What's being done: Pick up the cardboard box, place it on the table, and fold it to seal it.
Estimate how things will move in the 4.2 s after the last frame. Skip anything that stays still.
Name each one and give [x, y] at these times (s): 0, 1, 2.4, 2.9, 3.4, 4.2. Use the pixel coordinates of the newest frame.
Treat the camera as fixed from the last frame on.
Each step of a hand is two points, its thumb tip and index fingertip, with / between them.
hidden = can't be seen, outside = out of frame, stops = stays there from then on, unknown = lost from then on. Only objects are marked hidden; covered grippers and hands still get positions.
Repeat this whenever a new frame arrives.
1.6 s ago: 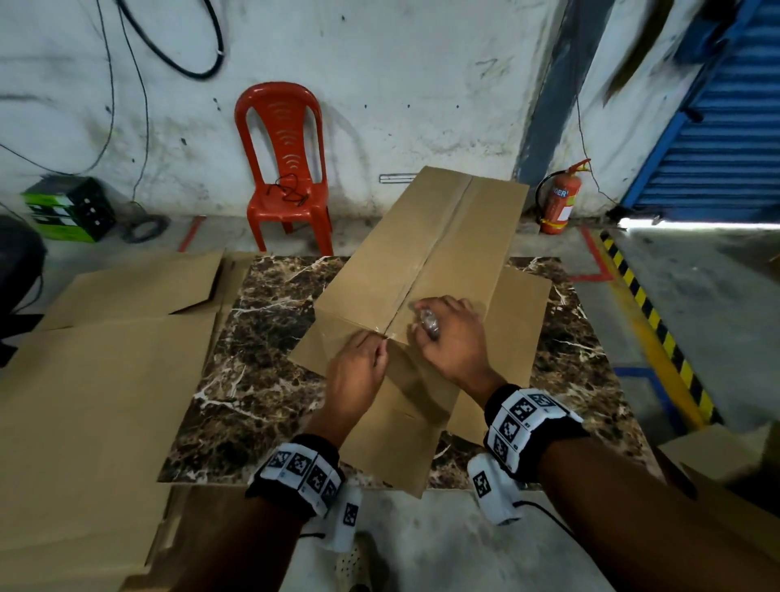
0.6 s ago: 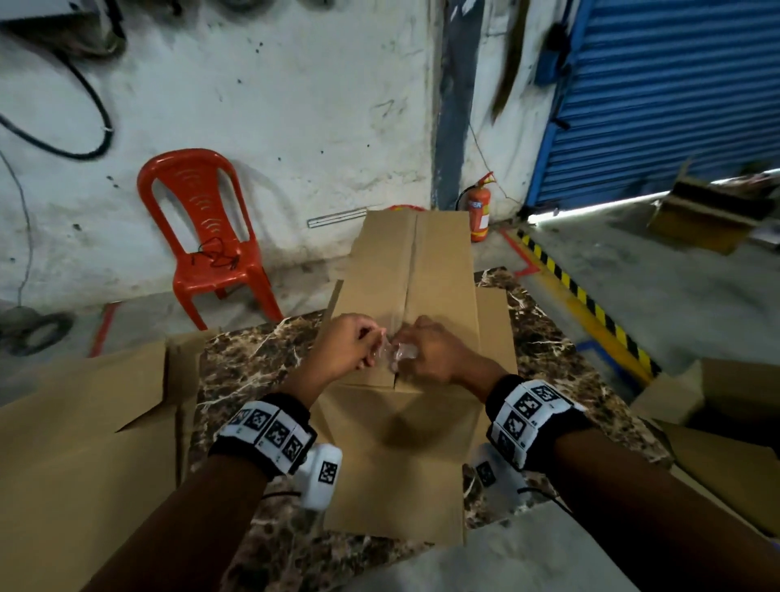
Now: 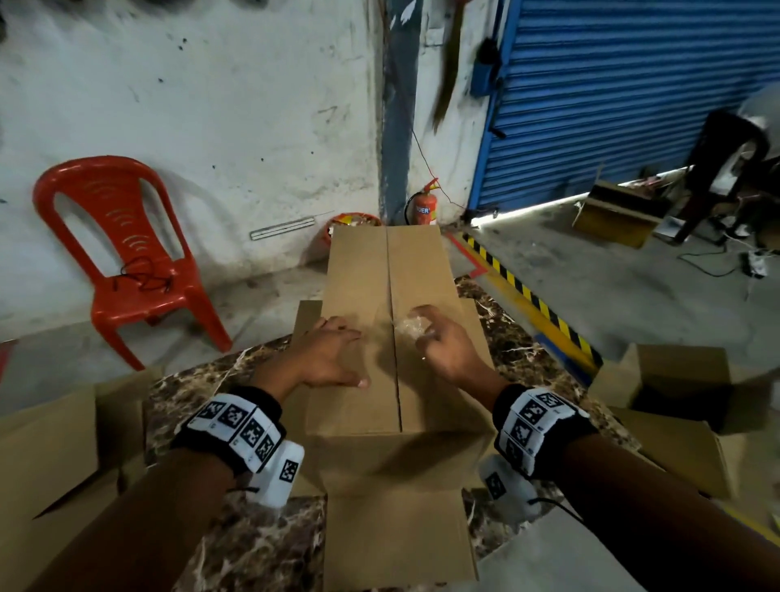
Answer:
long brown cardboard box: [392, 372] [384, 353] [385, 319] [384, 320] [383, 317] [383, 314]
crumpled wad of clear tape: [414, 327] [385, 293] [411, 204] [403, 236] [392, 225] [405, 207]
left hand: [368, 384]/[361, 332] [372, 299]/[352, 275] [392, 262]/[360, 235] [398, 269]/[360, 242] stops
right hand: [413, 333]/[410, 310] [381, 288]/[377, 293] [407, 199]/[408, 204] [414, 236]/[411, 228] [398, 230]/[392, 223] [412, 199]/[413, 197]

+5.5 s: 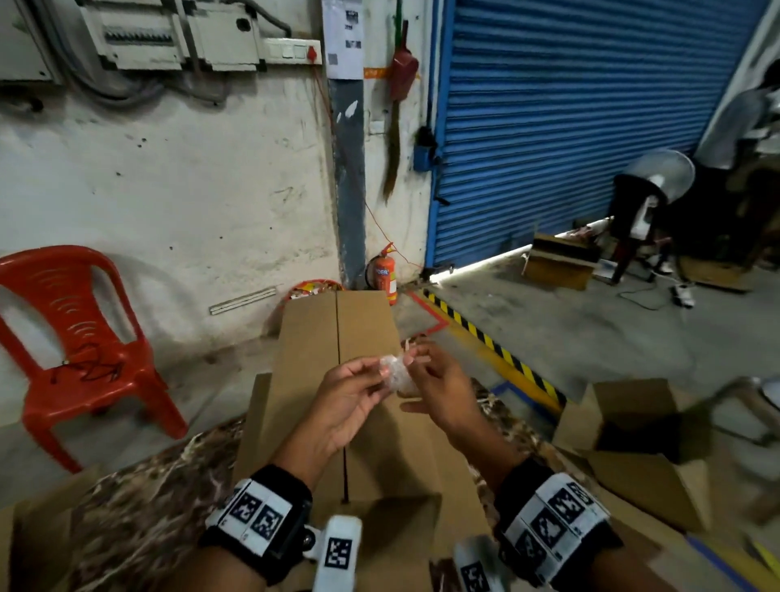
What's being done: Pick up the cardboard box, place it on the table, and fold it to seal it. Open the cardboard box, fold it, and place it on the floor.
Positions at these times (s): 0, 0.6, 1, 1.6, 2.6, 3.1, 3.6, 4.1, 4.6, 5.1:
long brown cardboard box: [347, 439] [347, 439] [347, 439] [347, 439] [347, 439] [347, 439] [361, 446] [362, 437] [357, 436] [326, 441]
crumpled wad of clear tape: [395, 372] outside outside outside hidden hidden hidden hidden hidden hidden
left hand: [386, 376]/[391, 364] [692, 590]/[700, 573] outside outside [603, 556]/[596, 514] [325, 457]/[319, 432] [351, 443]/[299, 423] [374, 432]/[349, 403] [370, 421]/[354, 428] [285, 449]/[259, 461]
right hand: [409, 360]/[407, 361] outside/[741, 572] outside outside outside [439, 470]/[432, 442] [385, 436]/[403, 405] [407, 405]/[404, 388] [394, 408]/[405, 385] [374, 408]/[401, 382]

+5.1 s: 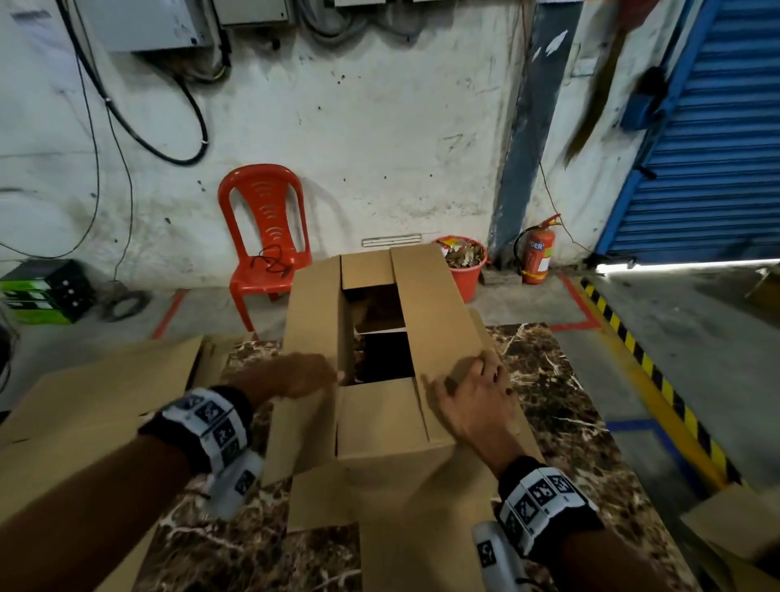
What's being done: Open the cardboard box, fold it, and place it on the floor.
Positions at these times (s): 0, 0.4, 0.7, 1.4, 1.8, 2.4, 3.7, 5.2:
long brown cardboard box: [384, 385] [385, 386] [393, 381] [422, 382] [422, 411] [416, 391] [391, 302] [413, 382]
left hand: [340, 374]/[323, 375] [370, 379]/[357, 363] [376, 389]/[364, 389] [376, 355]/[366, 380] [387, 508]/[362, 409] [366, 409]/[347, 379] [368, 226]/[366, 202] [534, 463]/[510, 439]
right hand: [433, 374]/[476, 361] [408, 393]/[465, 358] [487, 327]/[489, 337] [508, 354]/[498, 347] [492, 478]/[467, 406] [476, 441]/[459, 377] [446, 292]/[457, 258] [543, 352]/[540, 346]

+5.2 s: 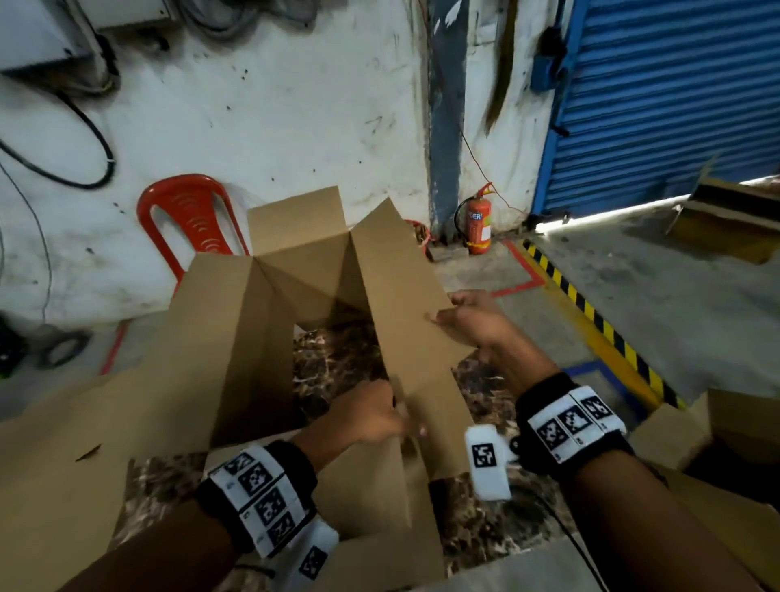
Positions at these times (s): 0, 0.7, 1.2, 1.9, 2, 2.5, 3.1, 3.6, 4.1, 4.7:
long brown cardboard box: [311, 372] [279, 305] [256, 265] [323, 393] [325, 406] [276, 420] [14, 413] outside [29, 545] [37, 559]
left hand: [429, 426]/[415, 408] [72, 184]/[68, 215] outside [185, 562]/[213, 526] outside/[207, 589] outside outside outside outside outside
right hand: [431, 320]/[427, 316] [298, 301]/[300, 259] [247, 229]/[249, 233] [332, 522]/[334, 515] [339, 552]/[338, 540] [316, 587]/[294, 534] outside outside outside outside

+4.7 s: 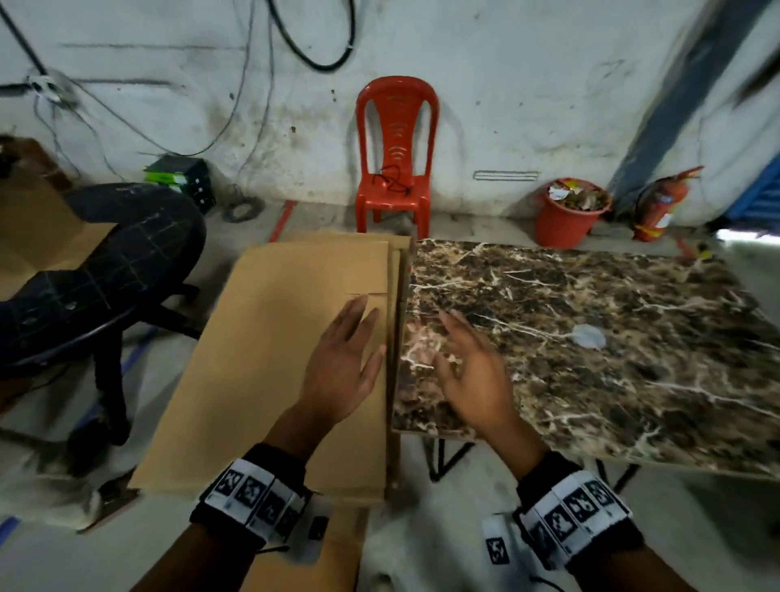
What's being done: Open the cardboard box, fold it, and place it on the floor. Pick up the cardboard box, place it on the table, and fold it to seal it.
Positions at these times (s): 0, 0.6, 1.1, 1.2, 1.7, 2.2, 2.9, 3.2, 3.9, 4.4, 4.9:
small brown cardboard box: outside outside outside outside outside outside outside outside outside [683, 261] [654, 268]
left hand: [382, 349]/[378, 314] outside outside outside outside outside outside outside outside outside outside/[768, 326]
right hand: [436, 351]/[442, 314] outside outside outside outside outside outside outside outside outside outside

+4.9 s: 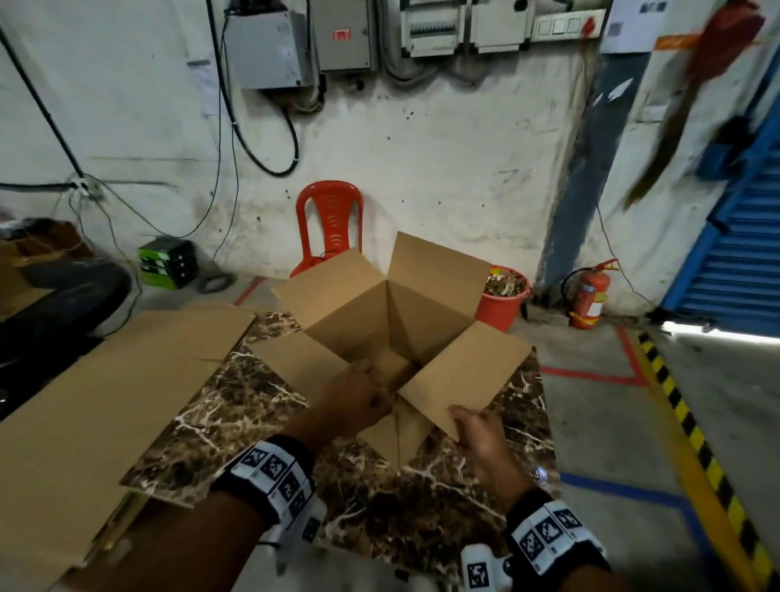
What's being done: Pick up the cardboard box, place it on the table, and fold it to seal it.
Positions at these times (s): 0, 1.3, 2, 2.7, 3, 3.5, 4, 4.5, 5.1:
small brown cardboard box: [392, 348] [367, 327] [318, 344] [348, 351] [371, 361] [367, 368] [362, 367] stops
left hand: [395, 406]/[374, 401] [299, 325]/[312, 337] [232, 345]/[235, 351] [274, 329]/[281, 321] [298, 340]/[305, 327] [304, 345]/[307, 333] [314, 361]/[306, 352] [310, 358]/[309, 353] [311, 357]/[313, 352]
right hand: [449, 409]/[453, 406] [353, 259]/[382, 275] [240, 312]/[272, 290] [284, 317]/[326, 295] [315, 344]/[357, 311] [321, 349]/[352, 312] [309, 350]/[347, 317] stops

